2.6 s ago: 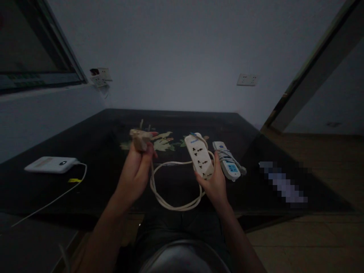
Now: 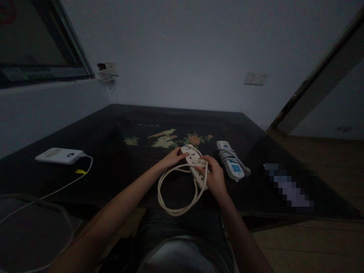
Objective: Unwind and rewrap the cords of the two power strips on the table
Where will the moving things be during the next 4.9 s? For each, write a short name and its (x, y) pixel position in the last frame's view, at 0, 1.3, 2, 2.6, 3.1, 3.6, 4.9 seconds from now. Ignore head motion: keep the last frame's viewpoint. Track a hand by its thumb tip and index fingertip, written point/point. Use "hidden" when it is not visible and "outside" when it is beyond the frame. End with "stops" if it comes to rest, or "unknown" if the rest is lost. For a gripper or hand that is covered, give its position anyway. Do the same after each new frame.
cream Philips power strip with cord: (195, 163) (193, 199) (178, 172) (181, 169) (178, 179) (160, 188) (169, 164)
left hand: (190, 154)/(188, 150) (196, 182)/(203, 178) (180, 161)/(192, 152) (181, 150)/(188, 147) (178, 155)/(190, 152) (154, 162)/(169, 156) (163, 146)/(166, 143)
right hand: (197, 166)/(199, 160) (222, 209)/(218, 195) (228, 174)/(225, 164) (213, 179)/(208, 178) (222, 164)/(218, 166) (244, 167)/(240, 168) (187, 148)/(187, 149)

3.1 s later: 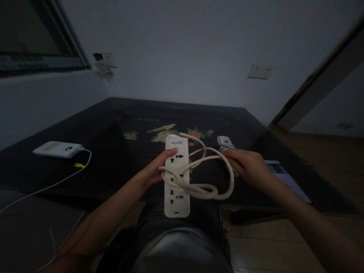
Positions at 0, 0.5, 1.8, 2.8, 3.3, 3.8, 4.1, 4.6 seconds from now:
cream Philips power strip with cord: (177, 174) (157, 183) (166, 158) (141, 144) stops
left hand: (178, 149)/(190, 146) (153, 156)/(168, 150) (162, 140)/(165, 137) (138, 124)/(139, 123) (140, 144)/(142, 139) (141, 148)/(133, 137) (139, 144)/(123, 131) (141, 145)/(137, 135)
right hand: (223, 159)/(218, 161) (245, 162)/(240, 163) (187, 142)/(187, 143) (158, 134)/(158, 136) (154, 138)/(154, 139) (155, 141)/(153, 139) stops

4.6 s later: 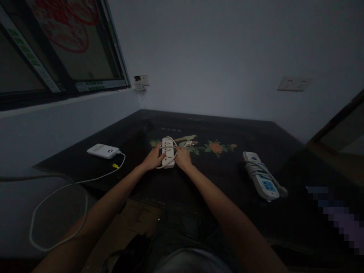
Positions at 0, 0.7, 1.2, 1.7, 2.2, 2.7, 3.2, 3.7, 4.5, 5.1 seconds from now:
white power strip with blue sockets: (260, 176) (260, 176) (260, 176) (260, 176) (260, 176) (260, 176) (260, 176) (261, 173) (231, 172) (235, 200)
left hand: (166, 153)/(163, 143) (169, 140)/(170, 137) (169, 141)/(169, 140) (169, 142)/(168, 137) (174, 158)/(168, 145) (168, 159)/(167, 145) (169, 156)/(166, 142) (226, 196)/(231, 192) (236, 198)/(230, 184) (221, 214)/(223, 203)
right hand: (178, 153)/(176, 147) (162, 167)/(163, 152) (151, 164)/(157, 153) (149, 170)/(153, 156) (179, 147)/(179, 143) (172, 148)/(177, 140) (211, 168)/(206, 162) (253, 179)/(268, 166) (225, 191)/(236, 171) (261, 188)/(256, 186)

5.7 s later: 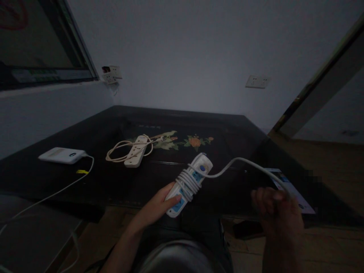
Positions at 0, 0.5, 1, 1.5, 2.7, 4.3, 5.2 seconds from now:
white power strip with blue sockets: (189, 183) (188, 180) (193, 196) (189, 192) (193, 204) (200, 217) (196, 179)
left hand: (182, 196)/(186, 187) (172, 194)/(184, 192) (180, 202)/(188, 201) (164, 200)/(182, 202) (162, 212)/(182, 212) (184, 218)/(190, 217) (173, 191)/(190, 194)
right hand: (278, 194)/(271, 197) (252, 184)/(243, 184) (324, 174)/(307, 177) (220, 173)/(215, 172) (225, 173)/(218, 186) (266, 151)/(265, 148) (202, 179)/(200, 174)

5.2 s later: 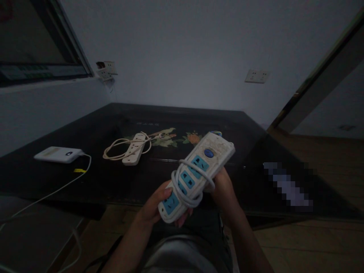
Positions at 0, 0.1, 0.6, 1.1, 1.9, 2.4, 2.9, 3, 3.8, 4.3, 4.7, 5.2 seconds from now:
white power strip with blue sockets: (195, 175) (184, 167) (197, 200) (165, 159) (151, 160) (185, 177) (197, 190) (197, 188) (194, 181) (196, 177) stops
left hand: (171, 188)/(189, 191) (166, 180)/(182, 182) (175, 207)/(186, 200) (159, 173)/(168, 171) (138, 181)/(158, 176) (178, 183)/(181, 185) (190, 194)/(192, 195) (191, 192)/(193, 193) (192, 187)/(190, 187) (193, 182)/(192, 181) (195, 185)/(193, 184) (193, 187)/(192, 181)
right hand: (201, 176)/(199, 171) (205, 175)/(203, 174) (242, 162)/(237, 161) (247, 161)/(244, 166) (240, 148)/(237, 151) (271, 141)/(265, 148) (238, 129)/(233, 135) (232, 131)/(229, 136) (232, 162)/(229, 162) (224, 169)/(220, 168) (216, 171)/(213, 169) (215, 173)/(213, 170)

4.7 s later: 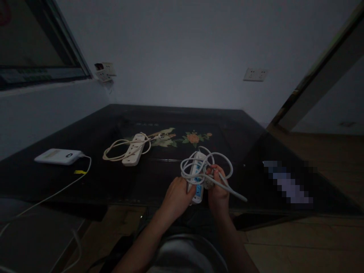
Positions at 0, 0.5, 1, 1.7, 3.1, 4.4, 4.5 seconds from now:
left hand: (194, 184)/(193, 183) (192, 186)/(192, 180) (186, 172)/(184, 166) (173, 166)/(172, 162) (192, 208)/(194, 203) (168, 160)/(168, 166) (165, 156)/(164, 164)
right hand: (215, 170)/(212, 168) (214, 171)/(212, 169) (214, 176)/(211, 175) (234, 170)/(231, 166) (247, 176)/(251, 164) (222, 137)/(224, 128) (219, 139)/(220, 131)

